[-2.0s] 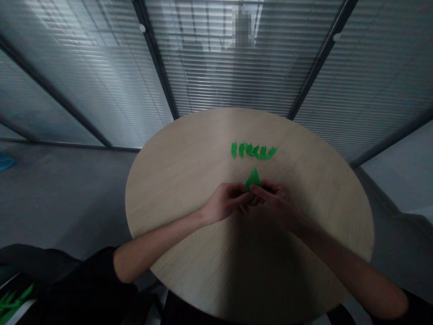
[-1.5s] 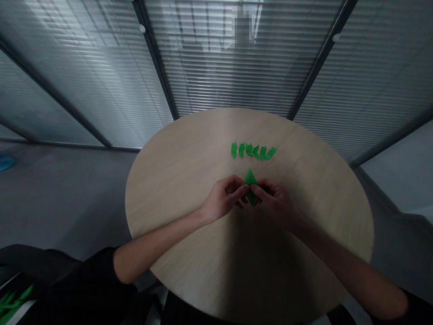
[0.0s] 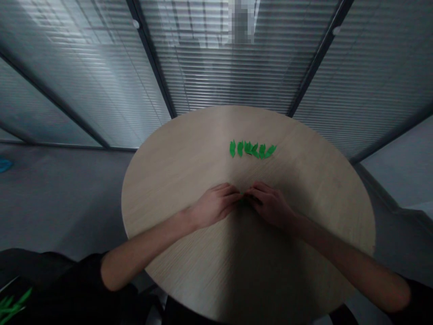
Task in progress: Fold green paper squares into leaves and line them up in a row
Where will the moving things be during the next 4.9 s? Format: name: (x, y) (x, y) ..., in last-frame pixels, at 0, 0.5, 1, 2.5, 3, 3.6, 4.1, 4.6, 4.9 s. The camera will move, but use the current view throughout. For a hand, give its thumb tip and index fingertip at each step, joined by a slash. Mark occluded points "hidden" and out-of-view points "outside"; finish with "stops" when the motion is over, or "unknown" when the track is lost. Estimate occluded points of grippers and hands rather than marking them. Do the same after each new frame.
left hand: (239, 204)/(245, 201) (242, 214)/(249, 207) (239, 214)/(246, 206) (241, 212)/(249, 207) (243, 202)/(245, 202) (242, 199)/(244, 201) stops
right hand: (248, 196)/(243, 198) (254, 203)/(245, 199) (255, 210)/(242, 203) (253, 208)/(245, 200) (249, 202)/(246, 201) stops

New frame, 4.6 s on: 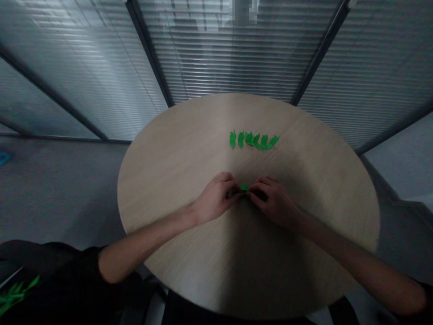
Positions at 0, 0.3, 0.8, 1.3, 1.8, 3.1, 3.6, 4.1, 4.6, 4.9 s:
left hand: (242, 194)/(241, 196) (240, 192)/(238, 197) (241, 194)/(237, 197) (239, 193)/(236, 196) (239, 194)/(236, 196) (235, 192)/(239, 188) (238, 191)/(240, 188) (239, 192)/(238, 187) (238, 192)/(239, 188) (236, 188)/(239, 186)
right hand: (249, 193)/(248, 195) (248, 192)/(248, 195) (248, 194)/(249, 195) (248, 193)/(250, 195) (248, 193)/(252, 196) (247, 193)/(255, 196) (248, 193)/(256, 195) (252, 194)/(259, 196) (253, 186)/(247, 184) (249, 193)/(241, 190)

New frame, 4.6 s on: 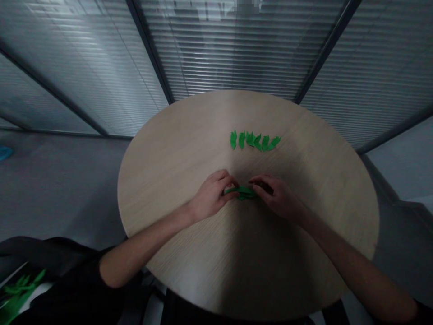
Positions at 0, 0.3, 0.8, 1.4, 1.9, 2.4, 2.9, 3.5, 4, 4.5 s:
left hand: (238, 193)/(239, 189) (236, 189)/(239, 186) (245, 206)/(243, 195) (242, 200)/(243, 196) (239, 199)/(239, 199) (237, 193)/(235, 194) (238, 193)/(235, 195) (237, 192)/(234, 194) (236, 192)/(234, 194) (234, 191)/(234, 189)
right hand: (253, 187)/(248, 185) (249, 195)/(241, 191) (252, 193)/(250, 197) (248, 196)/(242, 191) (246, 197)/(242, 194) (246, 194)/(245, 196) (246, 193)/(246, 196) (245, 192)/(249, 196) (245, 191)/(251, 196) (244, 192)/(250, 192)

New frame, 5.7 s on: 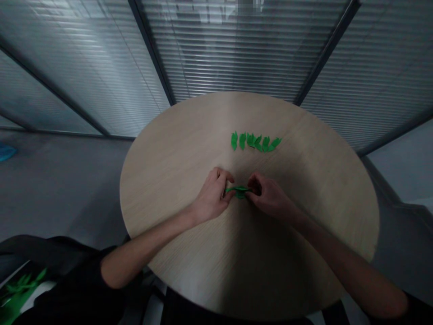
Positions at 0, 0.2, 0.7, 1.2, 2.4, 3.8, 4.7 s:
left hand: (233, 191)/(234, 183) (233, 191)/(234, 185) (235, 197)/(241, 194) (236, 192)/(236, 185) (247, 191)/(242, 195) (247, 193)/(239, 189) (231, 194)/(240, 191)
right hand: (248, 193)/(250, 190) (248, 193)/(250, 190) (247, 191)/(243, 191) (245, 195)/(244, 193) (247, 189)/(248, 188) (244, 189)/(244, 188) (249, 193)/(239, 191)

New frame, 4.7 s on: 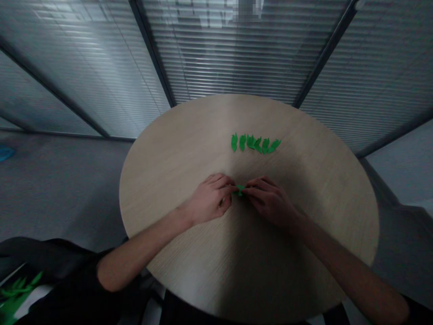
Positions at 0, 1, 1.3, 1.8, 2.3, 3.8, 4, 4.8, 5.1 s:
left hand: (230, 196)/(240, 193) (240, 197)/(241, 197) (238, 196)/(238, 197) (237, 195)/(235, 195) (236, 194)/(234, 195) (236, 193)/(233, 195) (237, 192)/(232, 195) (235, 190)/(231, 189) (234, 191)/(232, 189)
right hand: (248, 194)/(239, 193) (244, 196)/(241, 196) (245, 193)/(242, 196) (244, 193)/(245, 196) (243, 193)/(244, 197) (244, 192)/(247, 196) (243, 192)/(247, 196) (244, 192)/(248, 196) (246, 192)/(254, 196)

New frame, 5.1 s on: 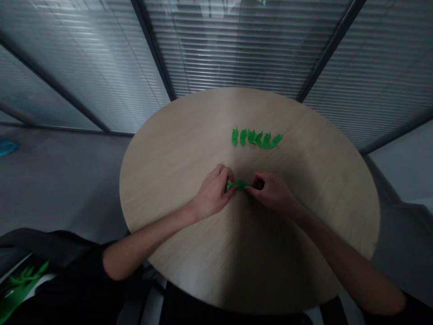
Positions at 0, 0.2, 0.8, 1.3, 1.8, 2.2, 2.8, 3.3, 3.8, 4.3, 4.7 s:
left hand: (235, 186)/(232, 183) (235, 185)/(233, 183) (234, 186)/(236, 185) (235, 186)/(235, 186) (236, 185)/(233, 180) (247, 200)/(237, 191) (239, 192)/(238, 188) (237, 190)/(239, 192) (236, 187)/(235, 189) stops
right hand: (247, 187)/(255, 191) (246, 187)/(255, 191) (247, 183)/(246, 183) (245, 189)/(245, 185) (246, 188)/(246, 188) (244, 190)/(244, 186) (246, 191)/(243, 191) (243, 190)/(242, 191) (242, 189)/(241, 190) (243, 186)/(243, 189) (243, 186)/(245, 189)

